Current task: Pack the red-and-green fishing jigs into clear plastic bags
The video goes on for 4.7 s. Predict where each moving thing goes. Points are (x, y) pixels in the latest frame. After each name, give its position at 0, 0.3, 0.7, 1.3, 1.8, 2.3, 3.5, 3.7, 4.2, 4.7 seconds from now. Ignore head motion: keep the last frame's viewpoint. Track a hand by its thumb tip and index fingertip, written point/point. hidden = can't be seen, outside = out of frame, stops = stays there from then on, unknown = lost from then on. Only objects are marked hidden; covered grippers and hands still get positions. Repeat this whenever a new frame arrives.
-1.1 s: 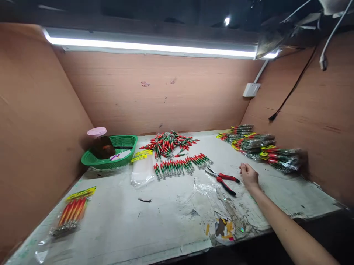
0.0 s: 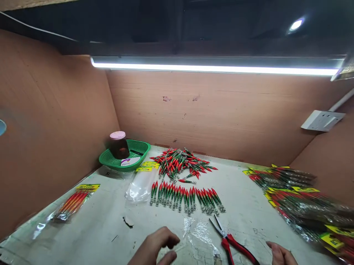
red-and-green fishing jig: (186, 181) (186, 181) (186, 181) (184, 180) (184, 182) (183, 180) (202, 173) (194, 180) (188, 190) (186, 197)
red-and-green fishing jig: hidden hidden hidden hidden hidden (179, 165) (180, 169) (182, 179) (180, 187) (181, 194)
left hand: (175, 252)/(176, 246) (168, 208)/(172, 206) (159, 203)/(162, 201) (171, 175)/(172, 176) (179, 165)/(178, 163) (183, 159)/(180, 157) (182, 163)/(182, 159) (185, 178)/(187, 172) (185, 185)/(187, 179) (188, 189)/(187, 185)

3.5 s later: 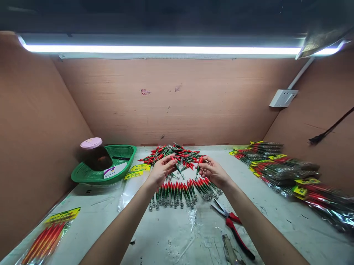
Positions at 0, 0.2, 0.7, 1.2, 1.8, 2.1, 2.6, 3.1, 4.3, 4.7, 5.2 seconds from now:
red-and-green fishing jig: (199, 166) (195, 175) (191, 187) (190, 194) (228, 179) (221, 182) (217, 183) (217, 183) (217, 183) (217, 183) hidden
red-and-green fishing jig: (178, 166) (183, 178) (184, 188) (186, 194) (225, 178) (218, 182) (214, 183) (214, 183) (214, 183) (214, 183) hidden
red-and-green fishing jig: hidden hidden hidden hidden hidden hidden hidden (201, 157) (227, 157) (225, 158) (226, 165)
red-and-green fishing jig: hidden hidden hidden hidden hidden hidden hidden hidden (190, 145) (191, 149) (208, 160)
left hand: (176, 160)/(175, 155) (184, 175)/(183, 168) (186, 182)/(185, 175) (190, 185)/(186, 181) (172, 168)/(168, 168) (170, 176)/(170, 176) (181, 185)/(184, 184) (189, 168)/(187, 164) (193, 142)/(191, 140) (191, 143)/(190, 142) (209, 155)/(205, 154)
right hand: (198, 165)/(202, 163) (194, 173)/(196, 172) (190, 183)/(191, 183) (187, 191)/(189, 189) (217, 171)/(218, 173) (211, 176)/(211, 177) (211, 175)/(212, 175) (201, 157)/(202, 155) (230, 158)/(228, 158) (228, 156)/(225, 155) (226, 163)/(221, 161)

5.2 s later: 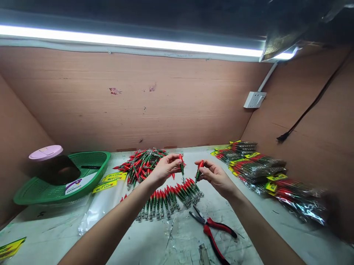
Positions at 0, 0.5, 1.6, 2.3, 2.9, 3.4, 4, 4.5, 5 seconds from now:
red-and-green fishing jig: (199, 171) (192, 179) (208, 180) (200, 184) stops
red-and-green fishing jig: (182, 166) (186, 179) (206, 180) (197, 186) stops
red-and-green fishing jig: hidden hidden hidden hidden (155, 161) (159, 165) (156, 194) (115, 263) (116, 256)
red-and-green fishing jig: hidden hidden hidden hidden (182, 160) (193, 156) (160, 193) (122, 260) (121, 258)
left hand: (184, 159)/(182, 158) (191, 175)/(187, 172) (197, 176)/(196, 173) (170, 175)/(168, 173) (157, 157)/(157, 157) (158, 161)/(156, 162) (156, 192)/(156, 190) (121, 250)/(112, 249) (129, 208)/(134, 203)
right hand: (200, 168)/(197, 165) (193, 175)/(193, 171) (200, 172)/(199, 173) (188, 169)/(188, 166) (181, 159)/(182, 157) (190, 150)/(190, 148) (154, 193)/(162, 189) (115, 249)/(123, 240) (143, 205)/(145, 207)

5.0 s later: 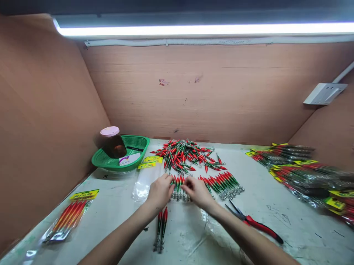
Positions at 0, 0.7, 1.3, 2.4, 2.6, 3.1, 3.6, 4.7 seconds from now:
red-and-green fishing jig: hidden (187, 151) (172, 164) (173, 223) (172, 223) (169, 224) stops
red-and-green fishing jig: hidden (190, 172) (183, 167) (181, 223) (179, 224) (174, 224) (173, 224) (175, 235)
left hand: (171, 185)/(175, 183) (191, 150)/(190, 149) (175, 158)/(172, 156) (163, 213)/(164, 209) (163, 221)/(159, 216) (166, 218)/(163, 212) (170, 219)/(164, 209) (168, 219)/(163, 209)
right hand: (182, 186)/(184, 189) (191, 167)/(192, 167) (180, 164)/(181, 163) (178, 215)/(184, 211) (175, 214)/(182, 212) (172, 215)/(177, 213) (174, 218)/(177, 215) (179, 224)/(179, 233)

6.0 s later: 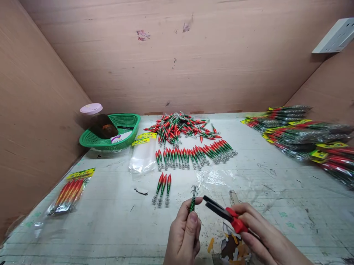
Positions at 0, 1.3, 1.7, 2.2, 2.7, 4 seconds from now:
red-and-black pliers: (235, 219) (230, 218) (231, 220) (233, 226) (232, 217) (264, 175)
red-and-green fishing jig: (192, 204) (190, 208) (191, 212) (190, 214) (195, 203) (173, 178)
left hand: (196, 210)/(201, 201) (191, 216)/(194, 204) (191, 218)/(195, 205) (191, 219)/(196, 209) (195, 203)/(198, 213) (175, 221)/(185, 200)
right hand: (243, 233)/(232, 231) (235, 226)/(231, 231) (231, 231)/(236, 236) (234, 242)/(239, 245) (228, 226)/(238, 232) (261, 182)/(262, 177)

